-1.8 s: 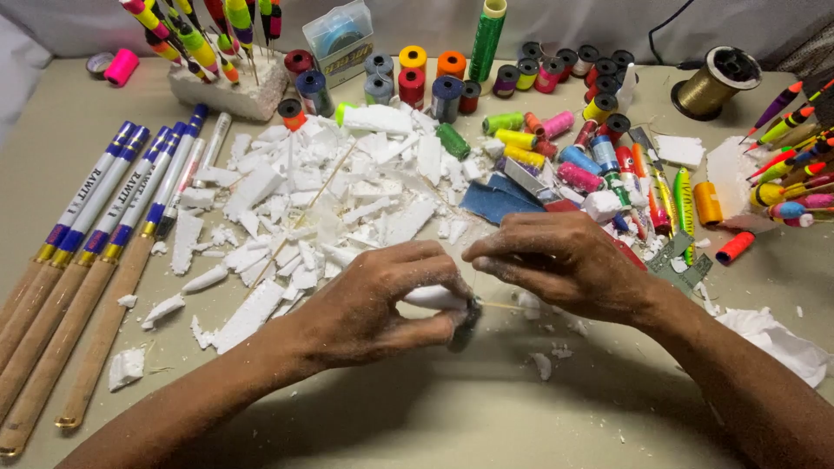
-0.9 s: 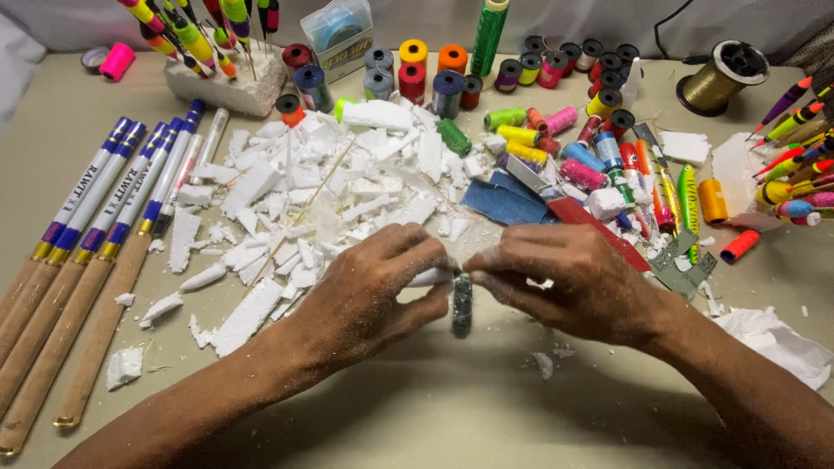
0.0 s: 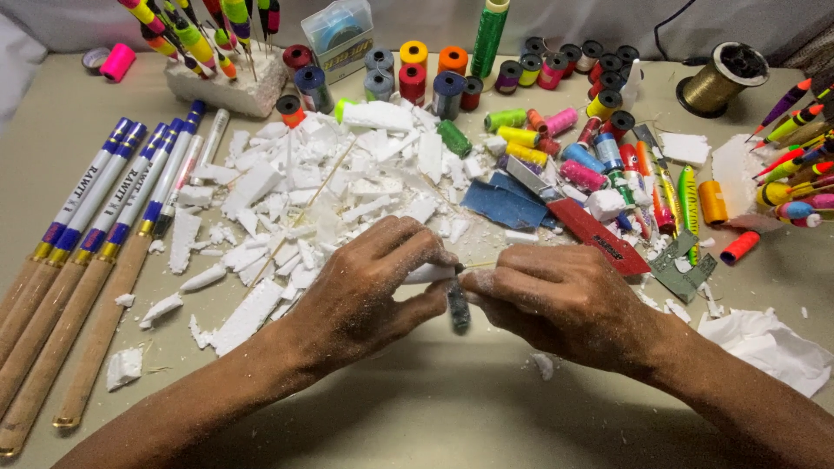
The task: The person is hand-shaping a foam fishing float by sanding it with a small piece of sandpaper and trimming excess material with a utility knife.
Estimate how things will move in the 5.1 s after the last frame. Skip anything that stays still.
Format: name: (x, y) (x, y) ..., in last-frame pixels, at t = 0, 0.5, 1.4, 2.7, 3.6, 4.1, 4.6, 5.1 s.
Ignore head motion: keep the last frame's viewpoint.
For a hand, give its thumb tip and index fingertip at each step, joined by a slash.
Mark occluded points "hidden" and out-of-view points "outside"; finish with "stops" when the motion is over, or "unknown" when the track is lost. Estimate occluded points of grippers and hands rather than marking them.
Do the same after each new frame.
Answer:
white foam float on a wooden stick: (435, 272) (440, 274) (443, 289) (431, 261) (443, 290) (446, 286) stops
dark green thread spool: (457, 307) (458, 309) (471, 299) (476, 353) (486, 357) (506, 378) stops
left hand: (446, 282)/(441, 265) (448, 286)/(451, 261) (456, 299)/(462, 287) (441, 269)/(437, 253) (455, 304)/(451, 286) (459, 296)/(468, 287) (460, 289)/(465, 284) (458, 291)/(461, 288)
right hand: (486, 297)/(470, 290) (482, 297)/(465, 284) (501, 275)/(468, 262) (482, 292)/(471, 279) (493, 263)/(471, 246) (498, 243)/(476, 229) (494, 287)/(474, 256) (491, 273)/(486, 273)

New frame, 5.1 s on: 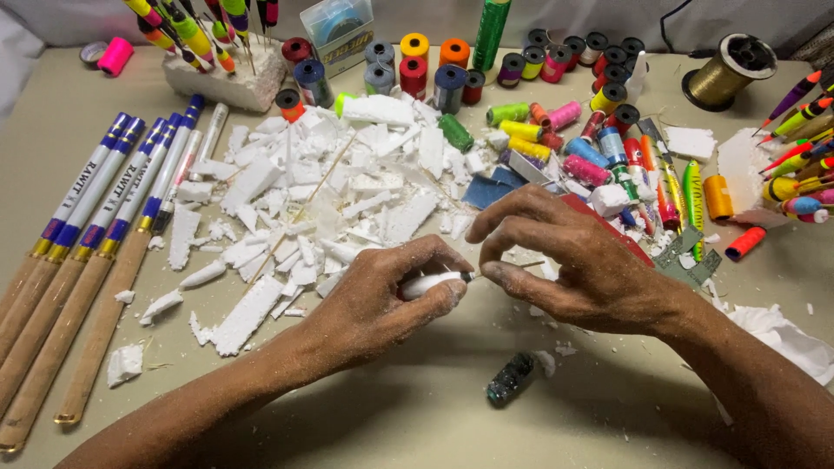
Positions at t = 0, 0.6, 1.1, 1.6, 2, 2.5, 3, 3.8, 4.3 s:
white foam float on a wooden stick: (443, 280) (437, 273) (413, 235) (410, 236) (412, 238) (442, 291) (424, 260) (428, 267) (443, 289)
left hand: (458, 288)/(461, 285) (451, 281)/(456, 268) (424, 241)/(431, 222) (427, 243)/(434, 223) (426, 245)/(434, 226) (455, 305)/(462, 294) (433, 269)/(447, 252) (440, 277)/(444, 261) (454, 299)/(467, 292)
right hand: (492, 270)/(486, 270) (521, 220)/(521, 228) (476, 268)/(462, 248) (495, 277)/(483, 254) (501, 276)/(492, 263) (484, 247)/(472, 244) (480, 306)/(472, 302) (479, 279)/(477, 269) (484, 273)/(463, 255)

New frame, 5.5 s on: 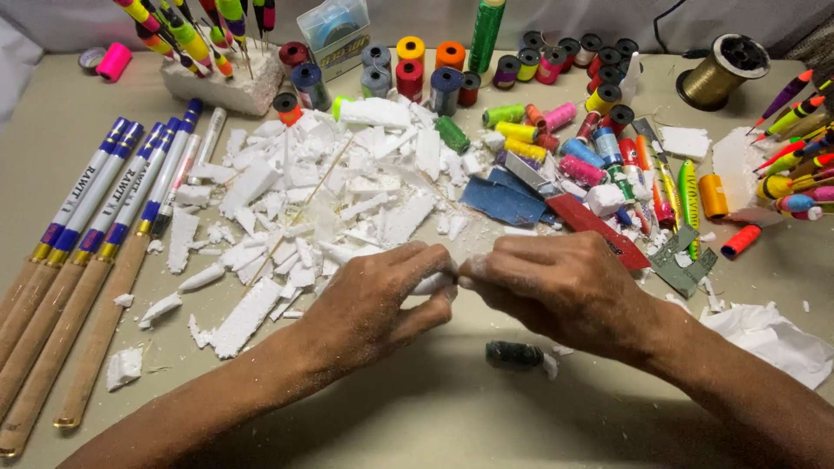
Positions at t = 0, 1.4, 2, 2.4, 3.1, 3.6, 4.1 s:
white foam float on a wooden stick: (435, 281) (426, 265) (432, 270) (437, 297) (440, 293) (427, 265) (441, 293)
dark green thread spool: (513, 354) (518, 342) (521, 343) (522, 344) (521, 344) (523, 344) (520, 337)
left hand: (442, 293)/(443, 283) (434, 279)/(440, 261) (444, 276)/(451, 266) (452, 314)/(453, 301) (451, 306)/(456, 296) (435, 277)/(439, 263) (455, 309)/(462, 295)
right hand: (474, 284)/(477, 280) (490, 288)/(477, 281) (483, 293)/(467, 287) (477, 270)/(467, 259) (485, 268)/(464, 254) (481, 301)/(473, 294) (485, 276)/(462, 262)

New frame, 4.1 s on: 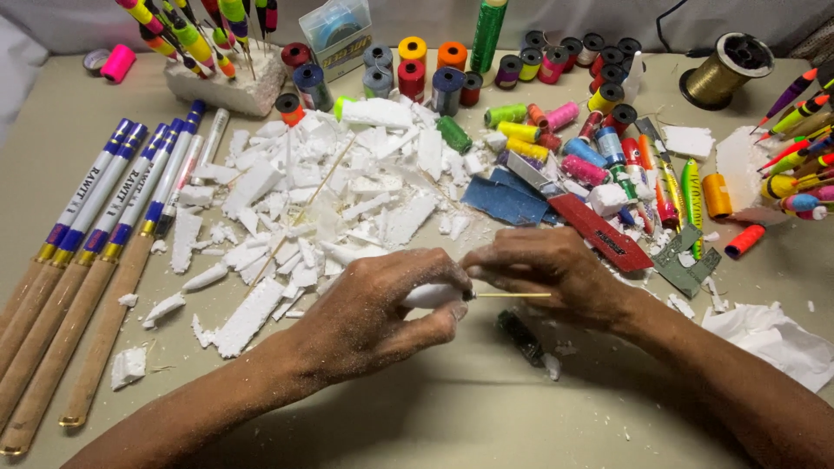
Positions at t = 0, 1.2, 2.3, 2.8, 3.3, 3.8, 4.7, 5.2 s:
white foam float on a wooden stick: (440, 294) (429, 264) (442, 289) (433, 271) (441, 289) (442, 288) (444, 304) (434, 275)
dark green thread spool: (520, 337) (498, 336) (475, 329) (475, 330) (476, 329) (478, 330) (468, 321) (450, 302)
left hand: (455, 310)/(461, 296) (436, 269)/(443, 257) (449, 305)/(459, 286) (439, 278)/(444, 266) (449, 301)/(451, 288) (452, 301)/(458, 286) (457, 323)/(467, 306) (441, 292)/(446, 267)
right hand: (485, 277)/(463, 263) (484, 310)/(469, 295) (486, 301)/(457, 279) (485, 305)/(472, 297) (491, 274)/(476, 258) (488, 287)/(466, 273) (490, 284)/(468, 270) (478, 311)/(459, 297)

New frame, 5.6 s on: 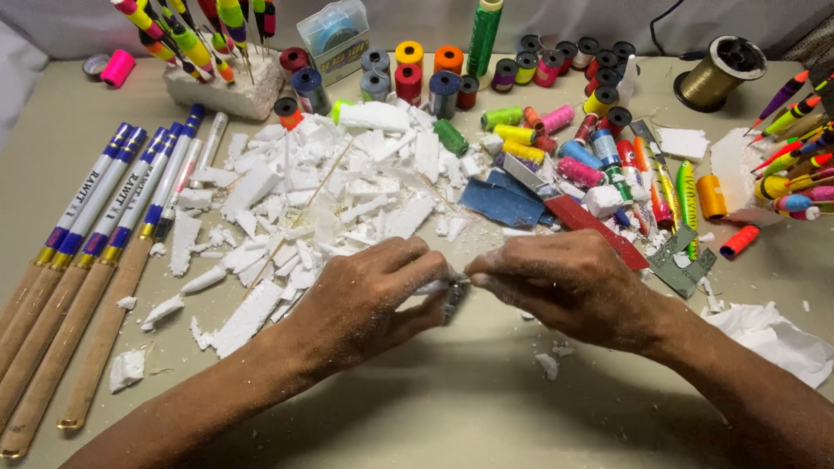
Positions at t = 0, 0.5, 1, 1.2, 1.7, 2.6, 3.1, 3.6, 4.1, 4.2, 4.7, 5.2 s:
white foam float on a wooden stick: (435, 284) (439, 294) (436, 279) (429, 272) (443, 295) (430, 270) (438, 288) (433, 279) (436, 285) (439, 295) (429, 270) (443, 302)
left hand: (438, 296)/(435, 284) (450, 306)/(459, 287) (453, 292)/(445, 277) (437, 279)/(444, 266) (454, 311)/(462, 294) (439, 277)/(443, 263) (451, 300)/(456, 278) (452, 292)/(446, 277) (444, 301)/(450, 279) (450, 308)/(458, 293) (440, 279)/(441, 269) (448, 313)/(465, 304)
right hand: (483, 289)/(471, 270) (478, 285)/(456, 272) (473, 315)/(467, 305) (468, 318)/(467, 312) (476, 285)/(462, 275) (484, 318)/(466, 308) (484, 300)/(465, 286) (476, 298)/(472, 292) (483, 302)/(463, 291) (493, 287)/(465, 280) (484, 301)/(469, 294) (483, 280)/(463, 268)

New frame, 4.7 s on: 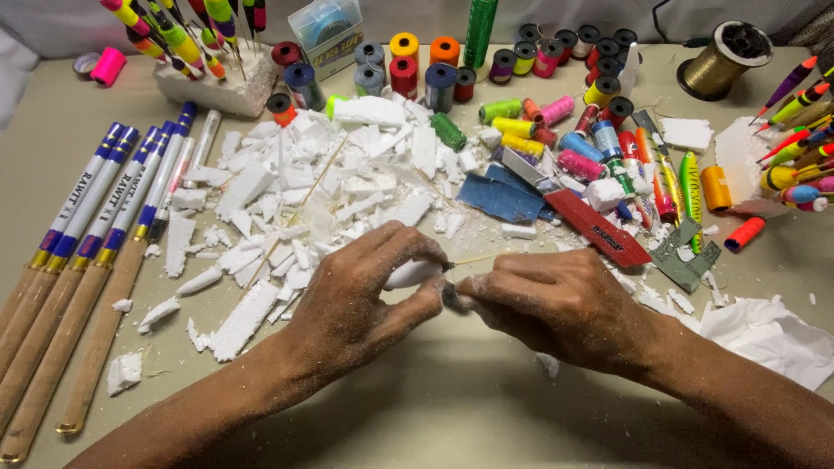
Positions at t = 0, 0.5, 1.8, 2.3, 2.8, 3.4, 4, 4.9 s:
white foam float on a wooden stick: (425, 270) (440, 302) (433, 294) (428, 272) (433, 289) (428, 276) (424, 266) (426, 266)
dark green thread spool: (451, 297) (457, 297) (442, 356) (440, 356) (451, 357) (460, 392) stops
left hand: (436, 279)/(437, 268) (445, 314)/(462, 303) (436, 312)/(447, 296) (438, 278)/(449, 263) (438, 308)/(445, 291) (448, 286)/(448, 270) (432, 277)/(441, 260) (440, 277)/(441, 257)
right hand: (482, 300)/(467, 293) (481, 278)/(461, 266) (487, 277)/(469, 264) (482, 292)/(461, 276) (490, 267)/(475, 259) (480, 305)/(463, 291) (475, 296)/(468, 287) (472, 300)/(461, 289)

